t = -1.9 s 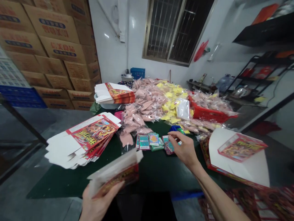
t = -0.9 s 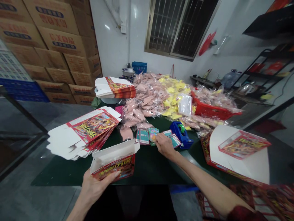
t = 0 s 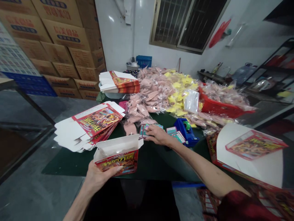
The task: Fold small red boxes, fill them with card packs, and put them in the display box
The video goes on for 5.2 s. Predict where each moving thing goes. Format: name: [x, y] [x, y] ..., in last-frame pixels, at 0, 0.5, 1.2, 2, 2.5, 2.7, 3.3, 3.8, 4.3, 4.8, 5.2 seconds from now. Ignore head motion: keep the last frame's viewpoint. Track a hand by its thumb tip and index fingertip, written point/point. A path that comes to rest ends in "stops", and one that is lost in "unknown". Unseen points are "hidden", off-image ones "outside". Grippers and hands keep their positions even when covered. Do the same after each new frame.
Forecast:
small red printed box: [118, 160] [117, 159] [135, 159] [129, 159] [132, 156] [135, 148] [134, 152] [134, 152] [129, 155] [131, 153] [129, 155]
bunch of teal card packs: [153, 130] [150, 133] [145, 150] [131, 149] hidden hidden hidden hidden hidden hidden hidden
left hand: [122, 165]/[118, 156] [120, 163]/[116, 152] [132, 169]/[132, 158] [133, 171]/[133, 159] [131, 160]/[110, 142] [131, 152]/[121, 139] [124, 142]/[124, 137] [123, 147]/[122, 143] [122, 144]/[125, 143] [122, 147]/[126, 146] [122, 150]/[126, 147]
right hand: [146, 139]/[149, 138] [142, 141]/[147, 142] [167, 147]/[165, 150] [129, 169]/[131, 154] [151, 151]/[162, 137] [146, 145]/[154, 132] [151, 145]/[152, 135] [149, 149]/[147, 144] [145, 148]/[141, 146] [144, 152]/[140, 148] [144, 152]/[139, 150]

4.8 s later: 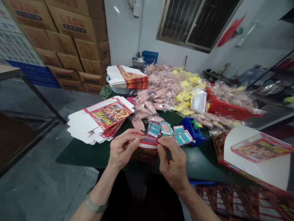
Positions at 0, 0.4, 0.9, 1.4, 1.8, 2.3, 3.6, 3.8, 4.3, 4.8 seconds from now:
small red printed box: [147, 147] [146, 149] [136, 149] [144, 149] [145, 148] [151, 142] [151, 141] [153, 142] [152, 147] [151, 147]
left hand: [138, 140]/[142, 140] [139, 144]/[143, 141] [137, 156]/[137, 145] [139, 146]/[146, 144] [143, 158]/[144, 147] [145, 145]/[146, 140] [147, 144]/[146, 139] [147, 143]/[148, 140] [147, 144]/[143, 135] [148, 146]/[145, 134]
right hand: [160, 147]/[156, 143] [160, 147]/[156, 145] [156, 150]/[151, 147] [160, 148]/[157, 145] [156, 155]/[158, 144] [189, 139]/[191, 132] [198, 136]/[197, 139] [192, 146]/[191, 149] [161, 146]/[169, 128] [156, 144]/[165, 131]

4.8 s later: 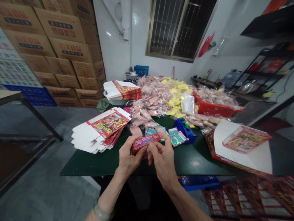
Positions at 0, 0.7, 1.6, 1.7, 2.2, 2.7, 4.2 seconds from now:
small red printed box: [146, 144] [152, 144] [239, 131] [237, 128] [227, 132] [227, 128] [227, 128]
small red printed box: [108, 123] [108, 123] [108, 123] [108, 123] [108, 123] [108, 121] [160, 141]
left hand: [145, 146]/[141, 136] [146, 147]/[152, 140] [218, 164]/[228, 157] [218, 165]/[228, 158] [224, 175]/[232, 165] [113, 127]/[110, 121] [154, 143]/[151, 130]
right hand: [151, 143]/[158, 132] [163, 150]/[165, 134] [258, 132]/[251, 125] [252, 129]/[245, 122] [234, 132]/[233, 121] [133, 114]/[130, 114] [173, 136]/[170, 133]

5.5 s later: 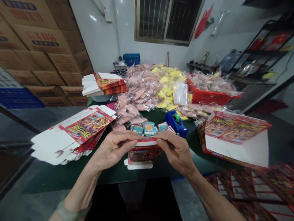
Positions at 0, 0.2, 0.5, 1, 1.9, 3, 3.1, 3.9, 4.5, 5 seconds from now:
small red printed box: [145, 151] [145, 151] [143, 151] [144, 150] [143, 149] [141, 154] [140, 155] [128, 157] [106, 166] [98, 160]
left hand: [137, 143]/[143, 141] [136, 145]/[144, 142] [136, 160]/[142, 145] [140, 148]/[131, 135] [139, 148]/[134, 137] [140, 152]/[132, 135] [140, 153]/[135, 138] [120, 162]/[116, 146] [104, 166]/[106, 157] [96, 160]/[96, 157]
right hand: [159, 141]/[154, 140] [160, 141]/[154, 140] [157, 151]/[154, 143] [183, 134]/[186, 127] [187, 122]/[186, 123] [148, 150]/[148, 161] [147, 150]/[148, 161] [146, 162]/[150, 159] [144, 122]/[139, 118] [147, 112]/[146, 110]

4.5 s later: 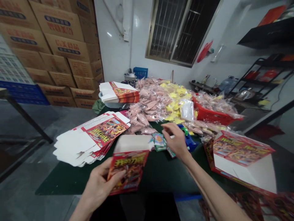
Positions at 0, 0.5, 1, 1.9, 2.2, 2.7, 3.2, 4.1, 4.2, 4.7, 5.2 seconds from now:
small red printed box: [128, 171] [121, 163] [149, 165] [153, 160] [150, 157] [149, 160] [150, 160] [116, 165] stops
bunch of teal card packs: [172, 152] [172, 152] [172, 152] [172, 152] [172, 152] [172, 152] [172, 152] [172, 152] [172, 152] [172, 152] [175, 157]
pink toy in clear bag: hidden [156, 123] [179, 121] [157, 129] [155, 128] [166, 131] [154, 141] hidden hidden hidden hidden
slim pink toy in clear bag: hidden hidden hidden hidden [184, 153] [194, 162] [190, 160] [187, 158] [187, 158] [185, 151] [169, 126]
left hand: [127, 170]/[127, 162] [123, 164]/[117, 161] [150, 160]/[146, 156] [155, 156]/[150, 148] [151, 154]/[149, 147] [149, 160]/[147, 148] [148, 162]/[145, 149] [117, 168]/[111, 165] [117, 167]/[111, 166] [118, 167]/[110, 166] [117, 168]/[109, 171]
right hand: [162, 133]/[157, 128] [160, 123]/[159, 121] [184, 121]/[189, 116] [170, 132]/[171, 134] [170, 132]/[167, 126] [169, 121]/[169, 124] [159, 136]/[159, 136] [167, 158]/[173, 157] [169, 157]/[173, 156] [192, 154]/[190, 156] [169, 162]/[178, 158]

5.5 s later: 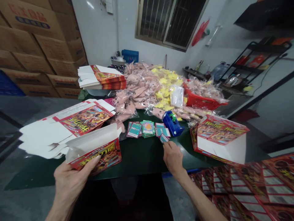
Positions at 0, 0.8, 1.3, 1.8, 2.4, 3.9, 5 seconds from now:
small red printed box: [96, 155] [98, 156] [109, 155] [125, 163] [118, 154] [117, 156] [118, 151]
bunch of teal card packs: [164, 139] [132, 129] [136, 115] [96, 162] [111, 148] hidden hidden
left hand: [97, 158]/[90, 159] [97, 159]/[93, 151] [106, 161]/[102, 149] [124, 164]/[119, 147] [113, 154]/[97, 141] [107, 144]/[109, 145] [123, 158]/[117, 145]
right hand: [165, 144]/[164, 146] [132, 140]/[134, 132] [154, 115]/[154, 107] [141, 137]/[134, 132] [143, 147]/[149, 132] [137, 145]/[132, 145] [133, 157]/[131, 143]

